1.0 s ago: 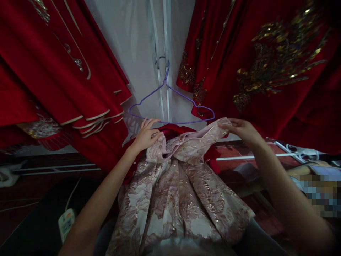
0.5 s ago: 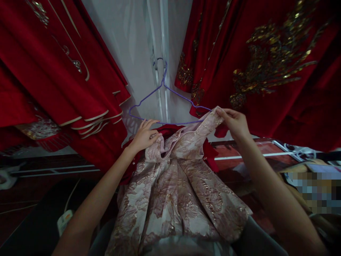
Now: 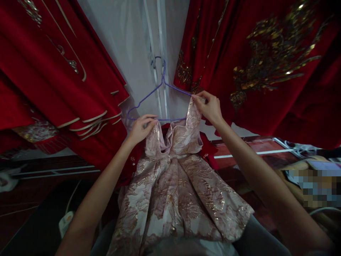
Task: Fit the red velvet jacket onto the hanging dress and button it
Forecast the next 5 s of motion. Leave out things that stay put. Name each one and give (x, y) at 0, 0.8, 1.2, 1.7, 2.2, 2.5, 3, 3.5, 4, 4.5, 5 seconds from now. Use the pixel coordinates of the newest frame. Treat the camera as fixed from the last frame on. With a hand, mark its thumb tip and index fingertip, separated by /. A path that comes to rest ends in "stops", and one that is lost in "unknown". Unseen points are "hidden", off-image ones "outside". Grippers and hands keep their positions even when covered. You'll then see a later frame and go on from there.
pink brocade sleeveless dress: (176, 183) (165, 181) (169, 180) (170, 181) (172, 180) (174, 179) (169, 185) stops
red velvet jacket: (136, 156) (136, 156) (136, 156) (123, 157) (135, 132) (151, 126) (151, 124) (158, 115) (161, 119) (160, 131) (161, 129)
left hand: (155, 123)/(156, 124) (130, 107)/(132, 111) (126, 122)/(128, 123) (126, 141)/(124, 142) (145, 91)/(143, 95) (151, 101)/(149, 105) (145, 109)/(144, 112) (146, 109)/(145, 111) (148, 110)/(147, 112) (147, 112)/(146, 112) (160, 112)/(158, 113)
right hand: (194, 95)/(195, 99) (194, 96)/(195, 99) (194, 96)/(195, 99) (193, 96)/(194, 99) (194, 96)/(196, 100) (185, 93)/(191, 101) (173, 111)/(175, 111) (207, 98)/(207, 93) (213, 104)/(214, 104) (162, 128)/(164, 120) (165, 124)/(166, 115)

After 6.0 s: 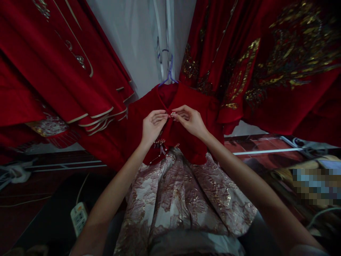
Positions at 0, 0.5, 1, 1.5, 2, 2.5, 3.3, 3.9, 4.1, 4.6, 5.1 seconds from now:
left hand: (168, 118)/(165, 113) (171, 118)/(169, 114) (170, 115)/(171, 111) (167, 115)/(169, 112) (164, 132)/(171, 131) (176, 129)/(181, 123) (153, 131)/(155, 129) (151, 131)/(154, 129) (155, 131)/(155, 128) (156, 131)/(155, 129) (163, 154)/(161, 150)
right hand: (174, 115)/(173, 112) (171, 115)/(171, 112) (172, 114)/(172, 109) (171, 111)/(170, 109) (167, 140)/(174, 125) (188, 137)/(188, 129) (164, 130)/(162, 129) (160, 131)/(163, 130) (159, 130)/(163, 129) (158, 127)/(161, 127) (172, 146)/(172, 143)

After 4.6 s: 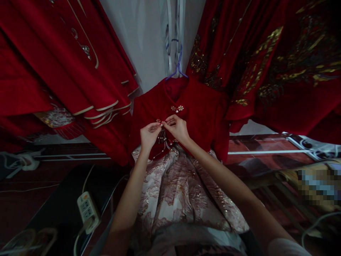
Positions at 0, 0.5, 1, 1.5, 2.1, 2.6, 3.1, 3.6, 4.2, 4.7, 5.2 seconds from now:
left hand: (161, 126)/(160, 124) (167, 149)/(165, 145) (173, 150)/(171, 143) (173, 148)/(171, 143) (173, 148)/(172, 145) (168, 147)/(169, 143) (173, 148)/(172, 146) (171, 147)/(169, 147) (171, 147)/(167, 148) (171, 148)/(169, 148) (168, 140)/(169, 144)
right hand: (163, 122)/(166, 122) (177, 142)/(176, 139) (178, 143)/(180, 142) (176, 144)/(177, 142) (176, 144)/(177, 143) (182, 140)/(181, 138) (177, 146)/(177, 141) (174, 148)/(175, 144) (174, 149)/(174, 146) stops

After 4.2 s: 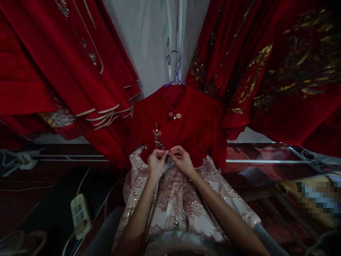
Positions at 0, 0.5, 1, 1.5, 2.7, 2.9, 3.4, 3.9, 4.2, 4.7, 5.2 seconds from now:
pink brocade sleeveless dress: (176, 185) (176, 185) (176, 185) (176, 185) (176, 185) (176, 185) (176, 185) (176, 185) (176, 185) (176, 185) (183, 177)
red velvet jacket: (176, 127) (176, 127) (176, 126) (178, 127) (180, 127) (181, 127) (184, 126) (182, 126) (180, 125) (176, 103) (138, 152)
left hand: (168, 152)/(165, 153) (168, 153)/(166, 153) (165, 144)/(166, 148) (156, 132)/(156, 130) (167, 127)/(161, 129) (167, 123)/(164, 124) (179, 117)/(179, 115) (175, 116)/(174, 114) (150, 114)/(144, 96) (132, 106)/(135, 104) (139, 151)/(140, 144)
right hand: (170, 153)/(171, 151) (171, 153)/(171, 151) (172, 153)/(173, 151) (176, 158)/(176, 157) (185, 163)/(184, 161) (188, 164)/(188, 162) (198, 161)/(196, 157) (187, 101)/(185, 94) (170, 122)/(188, 104) (202, 100)/(215, 93) (225, 92)/(219, 110)

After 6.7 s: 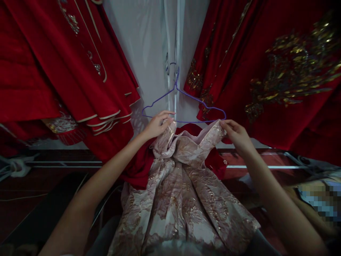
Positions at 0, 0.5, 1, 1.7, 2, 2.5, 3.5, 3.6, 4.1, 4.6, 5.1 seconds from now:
pink brocade sleeveless dress: (181, 190) (180, 190) (180, 186) (178, 185) (177, 184) (179, 185) (179, 181) (179, 180) (178, 183) stops
red velvet jacket: (139, 167) (139, 167) (139, 167) (139, 167) (139, 167) (139, 167) (154, 134) (155, 133) (157, 132) (165, 120) (170, 121)
left hand: (173, 120)/(172, 124) (179, 129)/(179, 130) (183, 125)/(184, 127) (129, 119)/(132, 121) (146, 107)/(146, 110) (135, 137)/(137, 131) (164, 102)/(163, 106) (159, 101)/(158, 108) (152, 106)/(150, 113) (155, 111)/(154, 112) (158, 113)/(157, 113)
right hand: (220, 123)/(219, 125) (231, 120)/(230, 121) (204, 101)/(202, 102) (204, 101)/(204, 104) (204, 102)/(205, 104) (202, 104)/(203, 106) (203, 100)/(205, 105) (198, 100)/(203, 106) (179, 118)/(182, 122) (205, 100)/(207, 94) (223, 115)/(224, 105)

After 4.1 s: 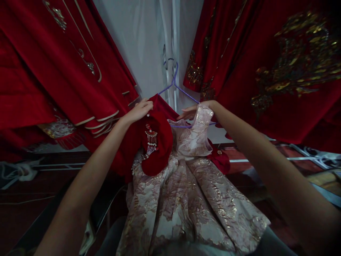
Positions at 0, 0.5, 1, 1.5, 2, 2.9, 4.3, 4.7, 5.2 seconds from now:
red velvet jacket: (157, 132) (166, 119) (171, 120) (174, 125) (178, 134) (178, 135) (179, 133) stops
left hand: (151, 105)/(149, 112) (155, 110)/(154, 110) (158, 112)/(156, 111) (157, 111)/(158, 112) (168, 116)/(170, 119) (177, 128)/(178, 127) (180, 126)/(180, 126) (182, 124)/(183, 125) (176, 124)/(186, 128)
right hand: (180, 116)/(183, 120) (207, 95)/(208, 88) (228, 110)/(228, 99) (201, 104)/(204, 104) (178, 123)/(179, 117) (181, 123)/(179, 118) (182, 124)/(180, 116) (183, 123)/(180, 114) (194, 141)/(193, 130)

